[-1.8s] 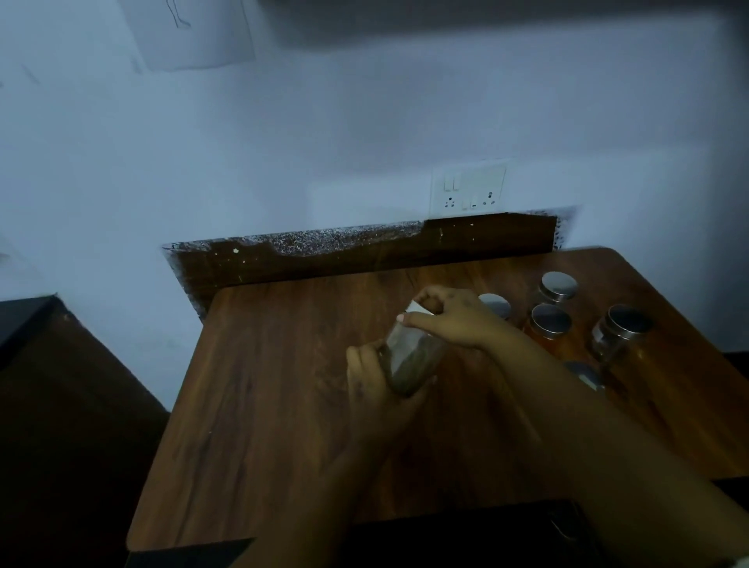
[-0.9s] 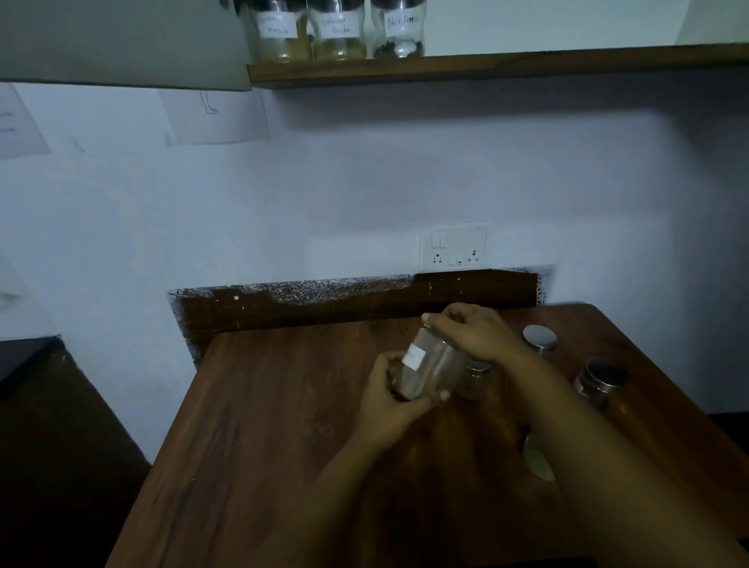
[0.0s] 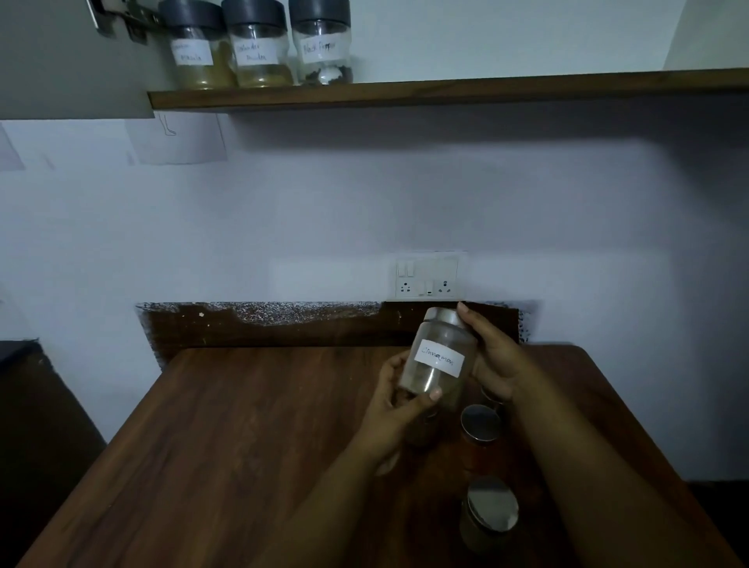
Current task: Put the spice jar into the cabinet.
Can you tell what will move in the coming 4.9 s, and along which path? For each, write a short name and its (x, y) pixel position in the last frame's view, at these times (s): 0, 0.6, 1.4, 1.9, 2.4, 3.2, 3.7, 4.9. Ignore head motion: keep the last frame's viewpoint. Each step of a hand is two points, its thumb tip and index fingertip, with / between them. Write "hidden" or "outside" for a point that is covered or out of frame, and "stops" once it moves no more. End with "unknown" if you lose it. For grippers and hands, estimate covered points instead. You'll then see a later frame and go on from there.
steel-lidded cinnamon jar: (439, 358) (446, 351) (427, 257) outside (388, 40) (392, 49) (390, 48) (380, 59)
left hand: (443, 396)/(419, 358) (465, 397)/(427, 340) (444, 306)/(404, 238) (391, 36)/outside (362, 51)/outside (314, 80)/(315, 86) (314, 77)/(315, 87) (309, 72)/(315, 84)
right hand: (450, 307)/(429, 320) (461, 298)/(440, 300) (446, 199)/(427, 193) outside outside outside outside (452, 7)/(466, 11)

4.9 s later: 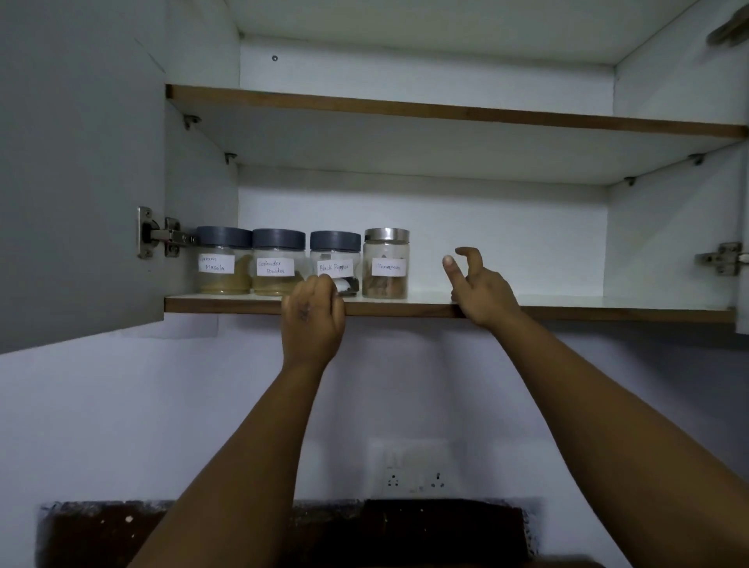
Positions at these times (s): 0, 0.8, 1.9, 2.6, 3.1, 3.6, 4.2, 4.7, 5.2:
steel-lidded fennel jar: outside outside outside outside outside outside (481, 463) (459, 263) (459, 263)
left hand: (326, 292)/(330, 301) outside outside outside outside outside (469, 497)/(431, 429) (448, 297)/(420, 245) (424, 270)/(421, 255)
right hand: (451, 256)/(458, 253) outside outside outside outside outside (478, 509)/(486, 398) (457, 312)/(477, 229) (459, 294)/(473, 234)

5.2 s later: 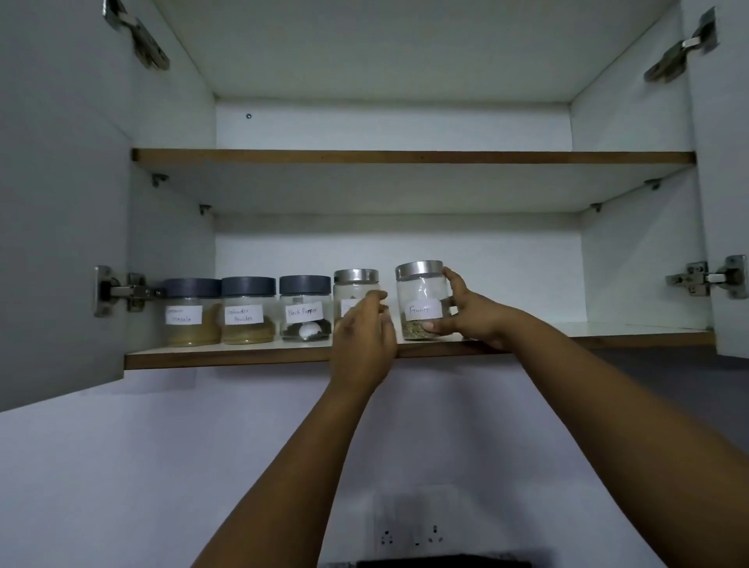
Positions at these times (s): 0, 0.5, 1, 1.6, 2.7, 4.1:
steel-lidded fennel jar: (423, 301) (406, 303) stops
left hand: (387, 310)/(385, 295) (363, 333)/(364, 342) (363, 335)/(364, 344) (363, 337)/(363, 345) (361, 334)/(360, 344) outside
right hand: (426, 332)/(438, 270) (411, 332)/(426, 285) (410, 329)/(429, 285) (407, 331)/(439, 282) (402, 327)/(447, 285) outside

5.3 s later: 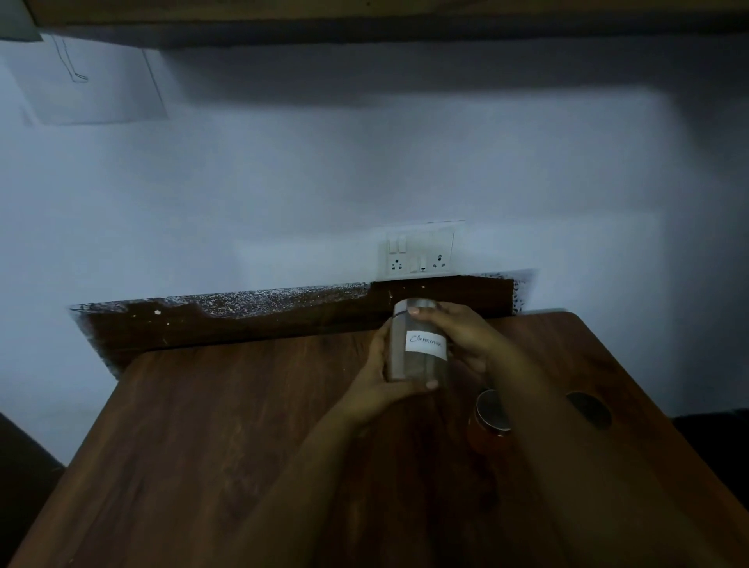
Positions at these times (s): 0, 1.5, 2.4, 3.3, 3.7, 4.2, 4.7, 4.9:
steel-lidded cinnamon jar: (417, 344) (489, 300) outside outside stops
left hand: (433, 388)/(403, 322) (503, 335)/(470, 284) outside outside/(493, 7) outside/(494, 7) outside (505, 330)/(479, 291) (514, 404)/(473, 371)
right hand: (410, 312)/(406, 310) (519, 339)/(512, 273) outside outside outside outside (549, 314)/(557, 286) (526, 404)/(528, 360)

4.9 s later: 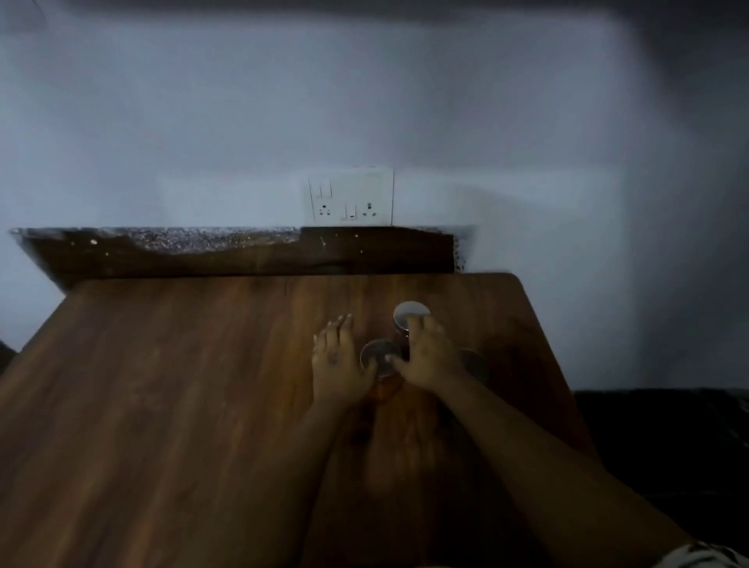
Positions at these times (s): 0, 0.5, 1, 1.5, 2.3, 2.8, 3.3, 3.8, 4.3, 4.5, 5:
red chilli powder jar: (382, 368) (373, 380) (367, 344) (377, 308) (361, 247) (357, 152) outside outside outside outside outside
left hand: (378, 353)/(350, 319) (373, 404)/(345, 355) (376, 372)/(352, 338) (396, 355)/(365, 294) (362, 268)/(338, 227) (351, 192)/(317, 125) outside outside outside outside outside
right hand: (388, 354)/(405, 314) (373, 389)/(364, 350) (353, 314)/(363, 300) (370, 284)/(375, 268) (371, 283)/(380, 206) (348, 197)/(377, 119) outside outside outside outside outside

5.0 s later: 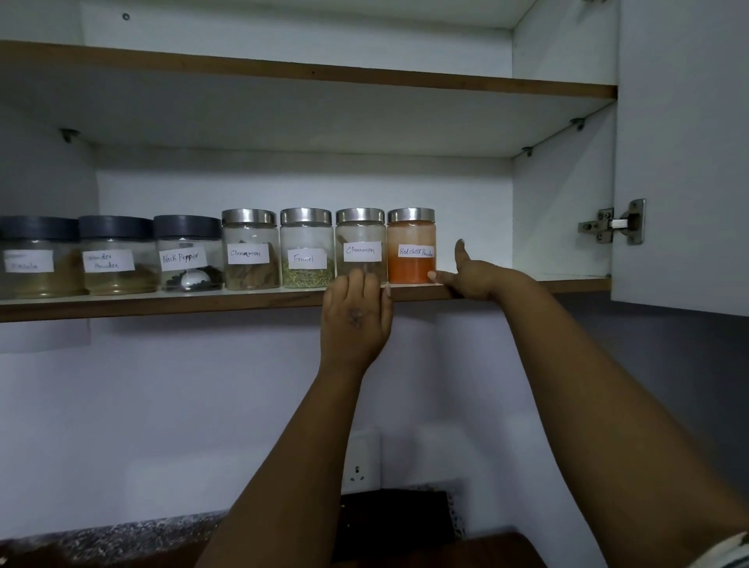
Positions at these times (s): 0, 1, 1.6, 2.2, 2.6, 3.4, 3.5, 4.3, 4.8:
steel-lidded black pepper jar: hidden outside outside outside outside outside (411, 554) (496, 387) (499, 237)
left hand: (379, 287)/(371, 291) outside outside outside outside outside/(403, 531) outside/(394, 514) (492, 434)/(449, 365) (491, 276)/(453, 242)
right hand: (429, 271)/(459, 238) outside unknown

